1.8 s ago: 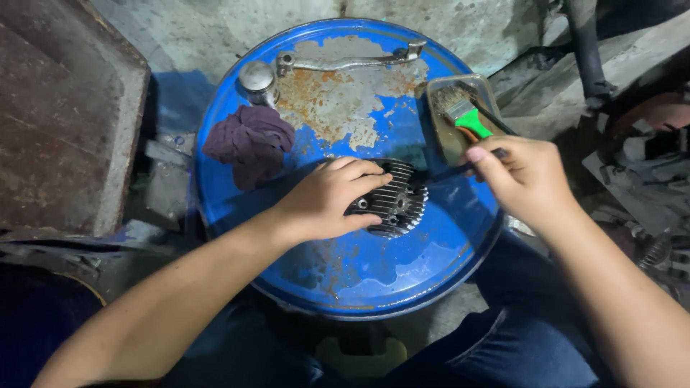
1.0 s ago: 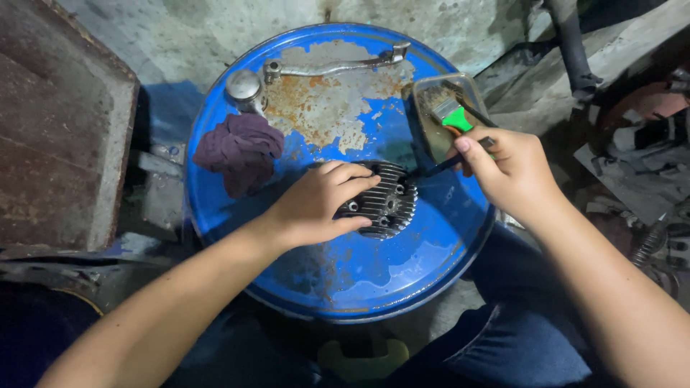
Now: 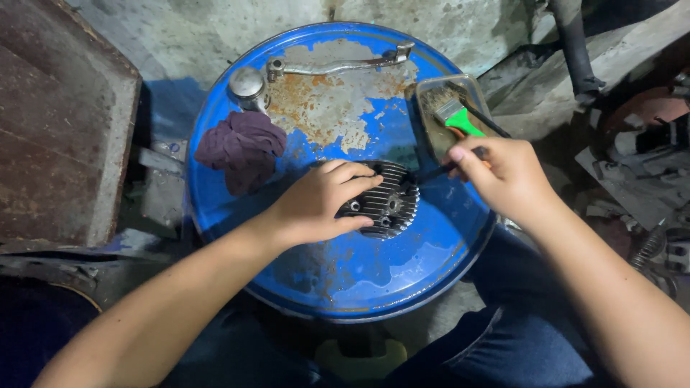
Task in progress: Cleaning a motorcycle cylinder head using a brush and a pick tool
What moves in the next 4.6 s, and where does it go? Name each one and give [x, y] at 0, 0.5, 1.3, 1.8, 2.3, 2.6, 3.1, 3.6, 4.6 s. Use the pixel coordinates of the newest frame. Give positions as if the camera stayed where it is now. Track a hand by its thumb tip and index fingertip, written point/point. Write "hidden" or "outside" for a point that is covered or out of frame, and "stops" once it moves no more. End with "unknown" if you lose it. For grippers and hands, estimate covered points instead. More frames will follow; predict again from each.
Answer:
thin black cleaning brush: [444, 169] [441, 175] [448, 163] [446, 166] [440, 174] [431, 178] [435, 174] [431, 184] [440, 175]
right hand: [452, 153]/[449, 163] [447, 164]/[446, 165] [466, 141]/[464, 156] [452, 153]/[450, 165] [439, 167]/[438, 171] [430, 173]/[429, 177] [434, 172]/[434, 171] [426, 183]/[427, 182] [439, 170]/[439, 172]

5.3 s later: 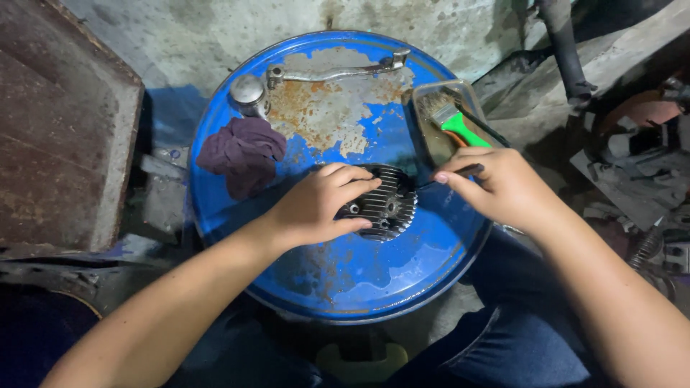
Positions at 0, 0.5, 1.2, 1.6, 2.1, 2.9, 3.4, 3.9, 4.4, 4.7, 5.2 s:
thin black cleaning brush: [440, 178] [444, 174] [443, 173] [445, 169] [442, 167] [451, 161] [442, 169] [446, 167] [437, 172] [438, 168] [447, 164]
right hand: [440, 176]/[439, 178] [447, 166]/[446, 172] [445, 162]/[445, 170] [447, 156]/[445, 165] [447, 149]/[441, 155] [456, 140]/[450, 142] [439, 159]/[432, 166] [451, 147]/[447, 156] [432, 159]/[432, 162] [436, 156]/[435, 158] [453, 145]/[448, 138]

